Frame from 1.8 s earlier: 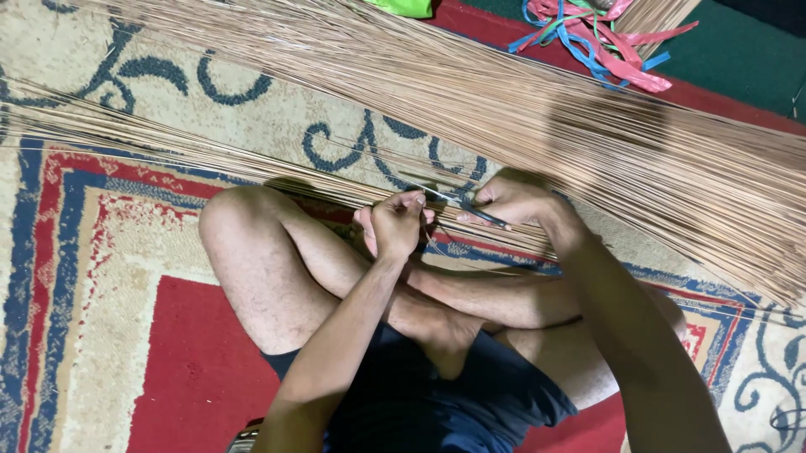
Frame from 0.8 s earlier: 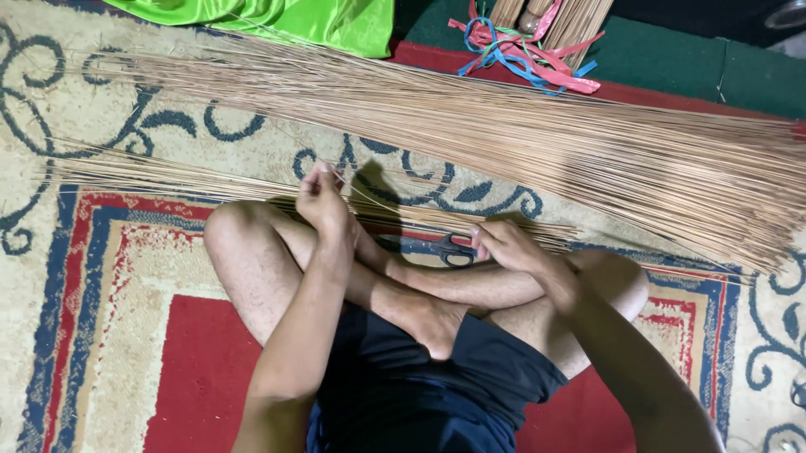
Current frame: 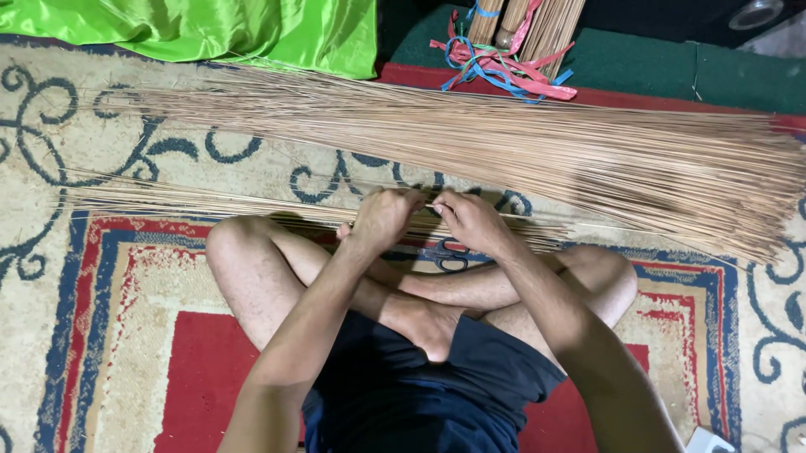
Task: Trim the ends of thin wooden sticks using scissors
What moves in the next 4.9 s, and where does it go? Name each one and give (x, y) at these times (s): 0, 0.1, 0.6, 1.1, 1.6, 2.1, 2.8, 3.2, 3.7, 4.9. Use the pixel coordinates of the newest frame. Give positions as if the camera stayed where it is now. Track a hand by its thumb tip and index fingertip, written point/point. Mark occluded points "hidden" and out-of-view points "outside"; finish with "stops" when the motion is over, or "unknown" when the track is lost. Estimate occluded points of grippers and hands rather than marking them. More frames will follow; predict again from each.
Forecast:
thin wooden stick: (428, 205) (429, 207) (429, 211) (432, 215) (432, 216) (435, 213) (416, 191) (419, 192) (425, 209) (427, 217)
left hand: (415, 209)/(416, 210) (415, 210)/(413, 208) (413, 215)/(410, 204) (414, 225)/(414, 212) (380, 207)/(380, 198) (379, 203)/(381, 195) (275, 150)/(278, 136) (272, 136)/(269, 125) (352, 179)/(357, 171) (340, 201)/(346, 197)
right hand: (437, 207)/(436, 205) (440, 212)/(439, 208) (445, 217)/(444, 210) (444, 223)/(443, 216) (484, 223)/(482, 217) (481, 227)/(480, 218) (529, 224)/(519, 223) (542, 228)/(535, 229) (483, 226)/(479, 225) (490, 229)/(488, 228)

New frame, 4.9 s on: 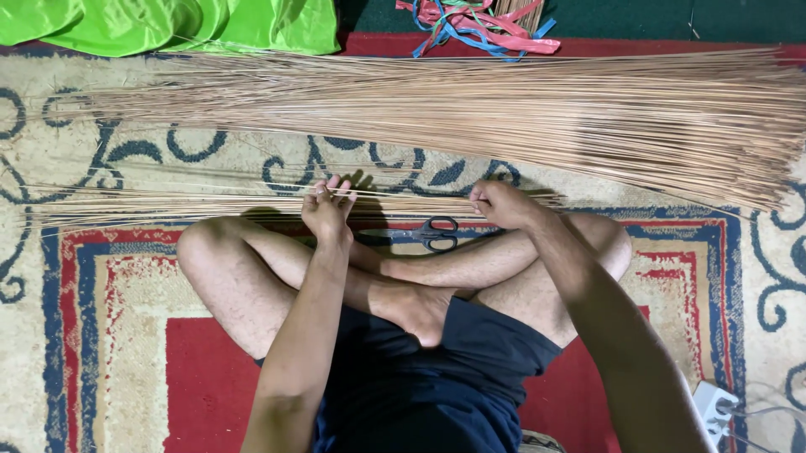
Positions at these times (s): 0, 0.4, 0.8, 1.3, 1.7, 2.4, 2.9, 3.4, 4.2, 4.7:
thin wooden stick: (409, 196) (423, 189) (438, 190) (492, 147) (476, 147) (413, 166) (408, 162) (400, 160) (397, 163) (408, 164)
left hand: (317, 189)/(322, 184) (366, 196)/(338, 193) (397, 198)/(401, 199) (405, 200)/(407, 196) (401, 197)/(404, 195) (326, 164)/(273, 167) (349, 166)/(340, 165) (357, 172)/(355, 173) (360, 172)/(354, 171) (359, 163)/(360, 163)
right hand: (476, 203)/(474, 202) (487, 196)/(482, 197) (482, 199)/(478, 200) (525, 160)/(516, 154) (502, 158)/(496, 151) (453, 177)/(450, 172) (473, 171)/(470, 165) (441, 158)/(445, 154) (448, 155)/(448, 151) (458, 168)/(458, 164)

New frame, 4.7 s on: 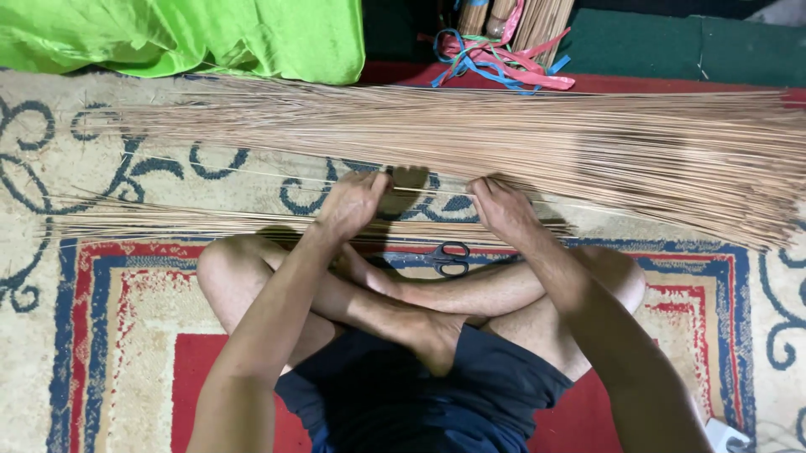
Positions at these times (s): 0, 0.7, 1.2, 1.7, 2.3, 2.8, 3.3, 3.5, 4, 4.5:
thin wooden stick: (426, 191) (433, 201) (434, 206) (437, 211) (444, 209) (441, 211) (431, 209) (423, 213) (419, 214) (416, 215)
left hand: (378, 189)/(379, 188) (374, 207)/(377, 204) (402, 213)/(404, 211) (412, 220)/(417, 220) (426, 214)/(432, 215) (425, 221)/(432, 219) (409, 218)/(415, 214) (436, 222)/(441, 220) (440, 224)/(449, 222) (450, 228)/(464, 223)
right hand: (475, 197)/(474, 193) (483, 205)/(482, 201) (457, 209)/(456, 203) (453, 216)/(448, 211) (464, 217)/(458, 213) (493, 218)/(488, 214) (500, 220)/(496, 217) (471, 223)/(466, 218) (547, 180)/(490, 180) (546, 186)/(477, 179)

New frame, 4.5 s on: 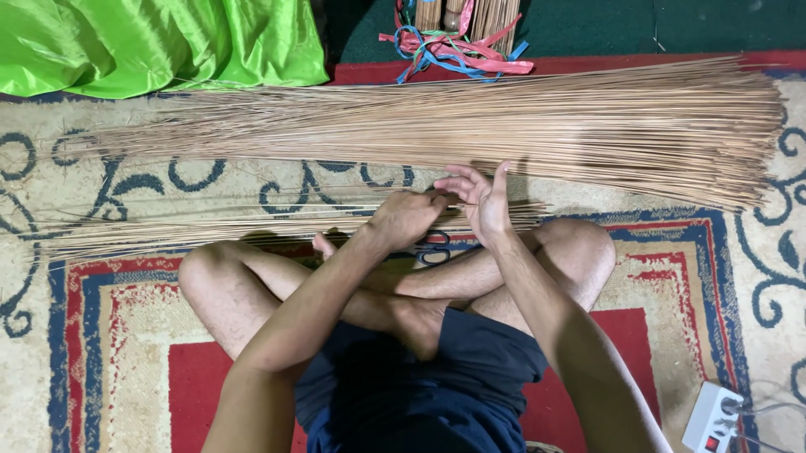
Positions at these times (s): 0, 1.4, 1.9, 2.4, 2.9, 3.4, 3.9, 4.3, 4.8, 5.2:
thin wooden stick: (390, 205) (377, 192) (366, 200) (370, 196) (384, 199) (385, 190) (390, 195) (410, 190) (429, 197) (432, 191)
left hand: (425, 214)/(438, 209) (397, 207)/(398, 201) (390, 203)/(398, 202) (378, 206)/(385, 205) (385, 203)/(386, 204) (340, 197)/(343, 197) (356, 200)/(361, 202) (391, 195)/(387, 193) (414, 196)/(416, 199) (351, 199)/(351, 200)
right hand: (511, 164)/(446, 165) (491, 211)/(483, 210) (484, 213)/(482, 204) (467, 210)/(459, 207) (456, 206)/(450, 199) (491, 193)/(492, 192) (472, 200)/(469, 195) (474, 202)/(468, 199) (451, 206)/(445, 203) (510, 202)/(508, 197)

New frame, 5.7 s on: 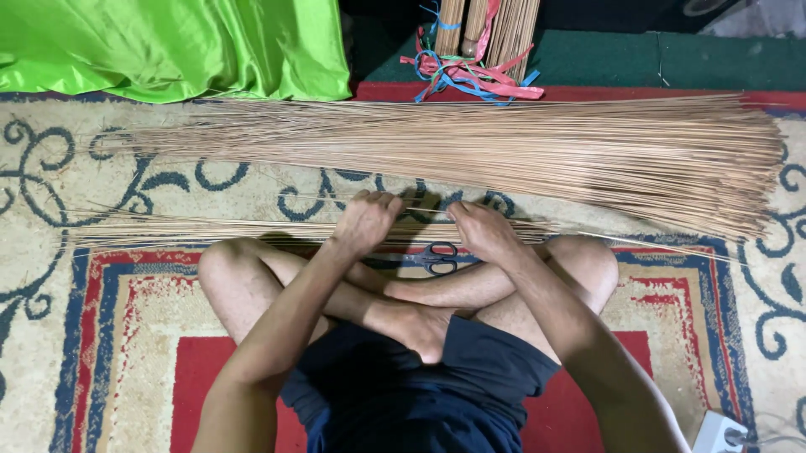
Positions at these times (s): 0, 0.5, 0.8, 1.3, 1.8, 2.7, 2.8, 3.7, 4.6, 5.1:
dark-handled scissors: (427, 257) (427, 257) (427, 257) (427, 257) (427, 257) (425, 255) (430, 268) (421, 224) (407, 210) (405, 213)
thin wooden stick: (431, 210) (425, 220) (414, 223) (404, 225) (405, 232) (428, 221) (417, 220) (366, 243) stops
left hand: (393, 209)/(393, 210) (412, 230)/(412, 208) (351, 228)/(353, 215) (320, 211)/(320, 192) (315, 201)/(319, 188) (319, 189)/(326, 176) (319, 184)/(327, 171) (354, 212)/(354, 209) stops
right hand: (456, 223)/(453, 220) (440, 231)/(437, 226) (438, 229)/(436, 227) (437, 232)/(429, 227) (432, 228)/(427, 236) (430, 271)/(441, 264) (435, 285)/(442, 278) (413, 230)/(428, 234) (399, 218)/(418, 214) (394, 216)/(414, 218)

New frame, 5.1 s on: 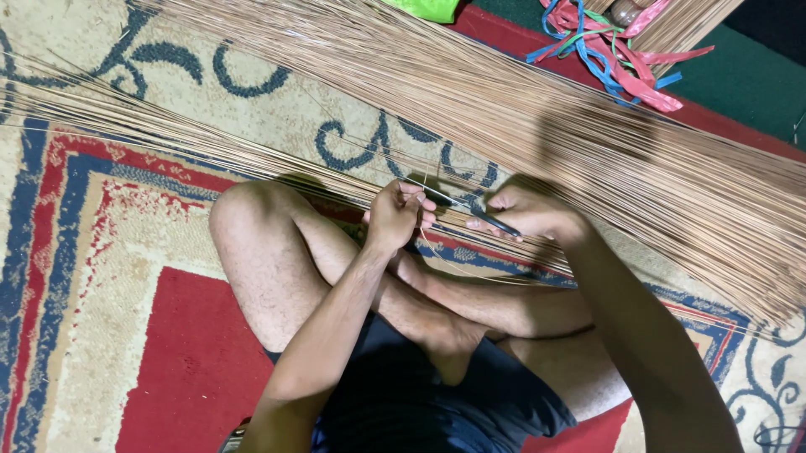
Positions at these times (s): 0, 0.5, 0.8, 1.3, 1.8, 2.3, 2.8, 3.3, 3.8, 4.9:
dark-handled scissors: (475, 213) (470, 213) (462, 245) (460, 258) (454, 258) stops
thin wooden stick: (422, 233) (421, 234) (416, 239) (424, 253) (476, 203) (484, 225) (477, 224) (463, 221) (466, 222) (461, 216)
left hand: (420, 195)/(421, 191) (412, 196)/(413, 193) (403, 207)/(403, 201) (395, 210)/(393, 204) (274, 102)/(268, 103) (465, 223)/(467, 221) (436, 222)/(439, 212) (419, 217)/(420, 213) (432, 225)/(431, 220) (432, 218)/(423, 198)
right hand: (471, 225)/(492, 232) (470, 233)/(491, 238) (475, 264)/(492, 246) (472, 267)/(482, 270) (549, 253)/(543, 253) (500, 244)/(495, 243) (514, 245)/(505, 241) (532, 252)/(528, 249) (540, 253)/(537, 249) (544, 254)/(543, 244)

